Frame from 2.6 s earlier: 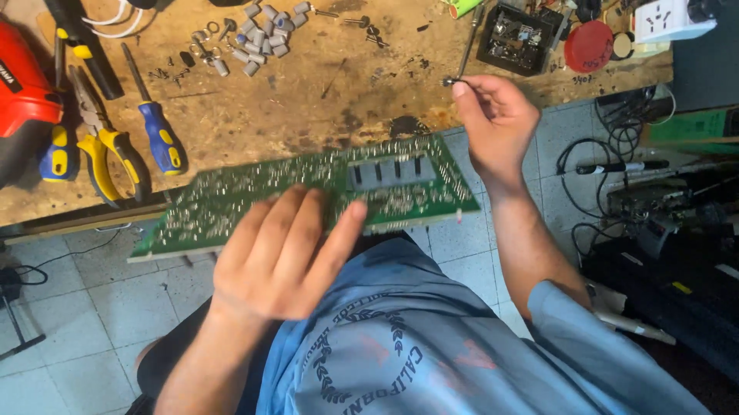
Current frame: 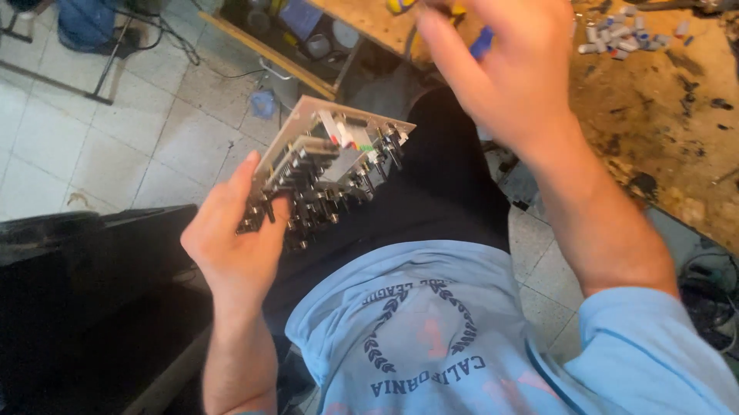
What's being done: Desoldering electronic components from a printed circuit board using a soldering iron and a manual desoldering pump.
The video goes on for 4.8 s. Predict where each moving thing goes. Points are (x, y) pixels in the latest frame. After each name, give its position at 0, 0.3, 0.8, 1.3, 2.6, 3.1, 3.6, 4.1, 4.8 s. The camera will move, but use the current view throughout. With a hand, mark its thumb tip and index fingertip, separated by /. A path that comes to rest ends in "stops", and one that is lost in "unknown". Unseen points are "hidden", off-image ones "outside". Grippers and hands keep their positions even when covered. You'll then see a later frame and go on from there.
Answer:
green and tan mixer circuit board: (321, 175) (405, 176) (472, 186) (458, 186) (450, 183) (452, 181) (448, 181) (451, 177) (451, 175)
small potentiometer: hidden (533, 154) (576, 168) (561, 161) (548, 158) (548, 155) (547, 156) (547, 151) (547, 147)
left hand: (272, 193)/(255, 159) (375, 176)/(374, 133) (456, 184)/(451, 132) (449, 183)/(443, 129) (451, 170)/(447, 121) (454, 168)/(447, 119) (456, 166)/(448, 117) (457, 166)/(451, 111) (456, 163)/(446, 118)

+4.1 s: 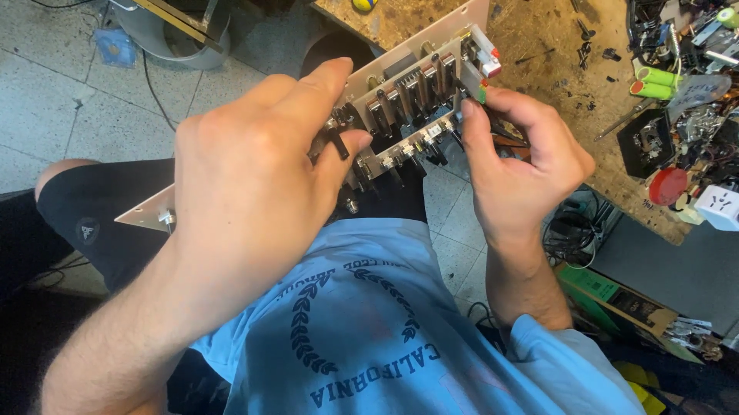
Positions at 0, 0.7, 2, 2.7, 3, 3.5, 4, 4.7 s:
green and tan mixer circuit board: (352, 150) (352, 147) (355, 135) (360, 133) (364, 131) (376, 142) (359, 220) (365, 222)
small potentiometer: (460, 113) (460, 107) (458, 96) (451, 104) (453, 104) hidden hidden hidden
left hand: (359, 136)/(343, 60) (358, 132)/(338, 71) (339, 115)/(342, 76) (343, 122)/(348, 59) (344, 122)/(351, 50) (380, 146)/(359, 85) (379, 231)/(405, 229) (414, 283)/(423, 268)
right hand: (474, 97)/(489, 92) (474, 96)/(499, 85) (469, 80)/(476, 74) (464, 87)/(478, 79) (469, 86)/(487, 79) (473, 107)/(499, 102) (509, 180)/(514, 155) (496, 188)/(513, 171)

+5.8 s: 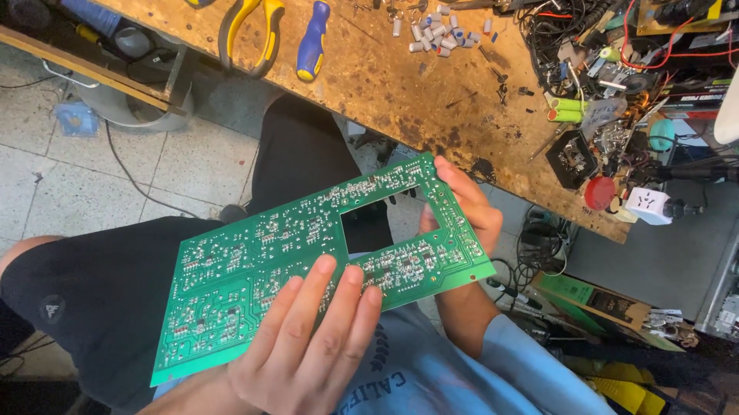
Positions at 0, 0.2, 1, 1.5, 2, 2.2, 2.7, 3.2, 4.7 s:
green and tan mixer circuit board: (314, 265) (313, 269) (328, 285) (336, 229) (327, 237) (321, 235) (289, 250) (326, 200) (429, 156)
left hand: (372, 309)/(378, 290) (372, 316)/(380, 292) (405, 363)/(416, 309) (304, 240)/(307, 213) (282, 248)/(279, 220) (279, 246)/(272, 213) (289, 209)/(274, 185) (317, 219)/(315, 170) (443, 212)/(455, 213)
right hand: (428, 201)/(437, 192) (426, 210)/(435, 194) (454, 215)/(459, 211) (424, 228)/(426, 189) (398, 234)/(431, 200) (393, 228)/(428, 191) (429, 168)/(393, 155) (419, 189)/(433, 163) (491, 215)/(493, 206)

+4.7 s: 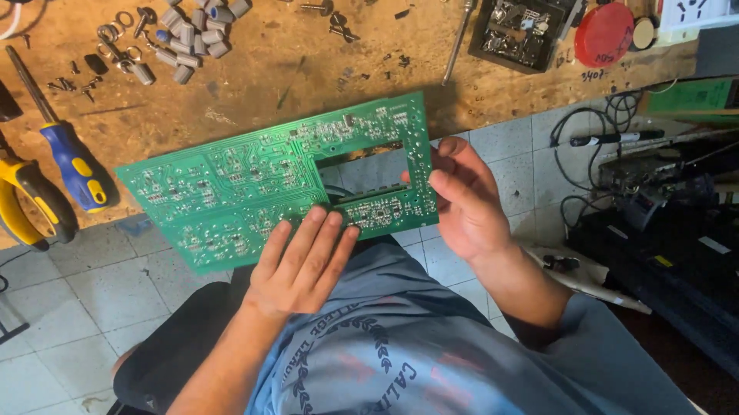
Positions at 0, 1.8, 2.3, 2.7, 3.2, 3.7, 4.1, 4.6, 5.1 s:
green and tan mixer circuit board: (294, 184) (285, 143) stops
left hand: (344, 238)/(361, 228) (205, 249)/(174, 243) outside outside outside (183, 358)/(152, 367) (130, 370)/(121, 367) outside outside

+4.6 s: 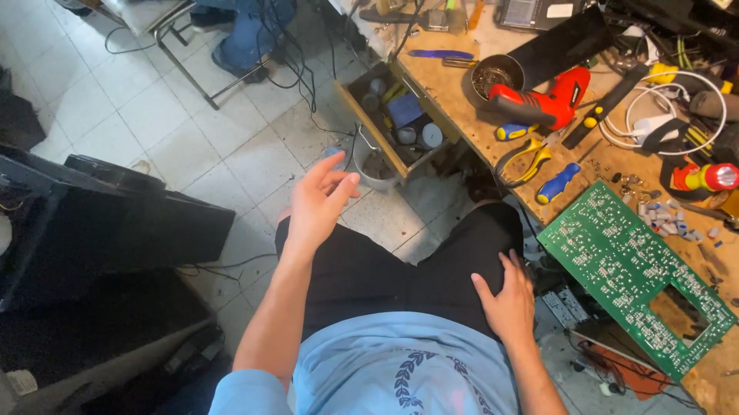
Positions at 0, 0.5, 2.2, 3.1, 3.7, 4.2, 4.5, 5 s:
left hand: (356, 177)/(343, 154) (326, 171)/(289, 133) (242, 326)/(257, 339) (446, 74)/(453, 84) (488, 51)/(489, 60) (442, 76)/(446, 81) (445, 118)/(445, 133) (388, 223)/(388, 237)
right hand: (476, 275)/(501, 253) (480, 274)/(500, 254) (334, 179)/(355, 171) outside outside/(383, 8) (389, 66)/(392, 78) (365, 124)/(363, 138) unknown

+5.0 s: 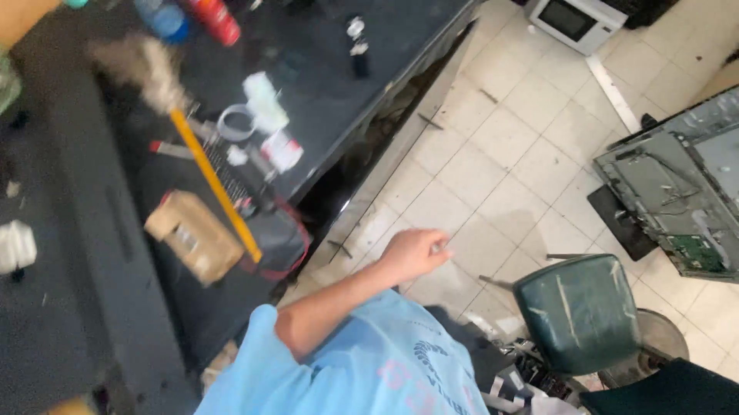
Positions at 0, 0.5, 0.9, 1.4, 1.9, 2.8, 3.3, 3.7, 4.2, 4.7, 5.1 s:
small white spool of solder wire: hidden hidden hidden outside (326, 24) (567, 6) (594, 125) (605, 151) (582, 174) (559, 170) (457, 152)
black TV remote with white ring: (357, 46) (357, 46) (357, 46) (357, 46) (323, 122) (295, 186) (456, 87) (480, 92) (427, 145) (316, 116) (371, 80)
left hand: (447, 256)/(446, 243) (460, 216)/(453, 207) (488, 146)/(480, 141) (451, 158)/(454, 169) (551, 269)/(553, 265) (298, 216)/(280, 219) (417, 115)/(426, 124) (439, 113)/(446, 125) (416, 137)/(407, 151) (327, 131)/(310, 118) (414, 163)/(408, 169)

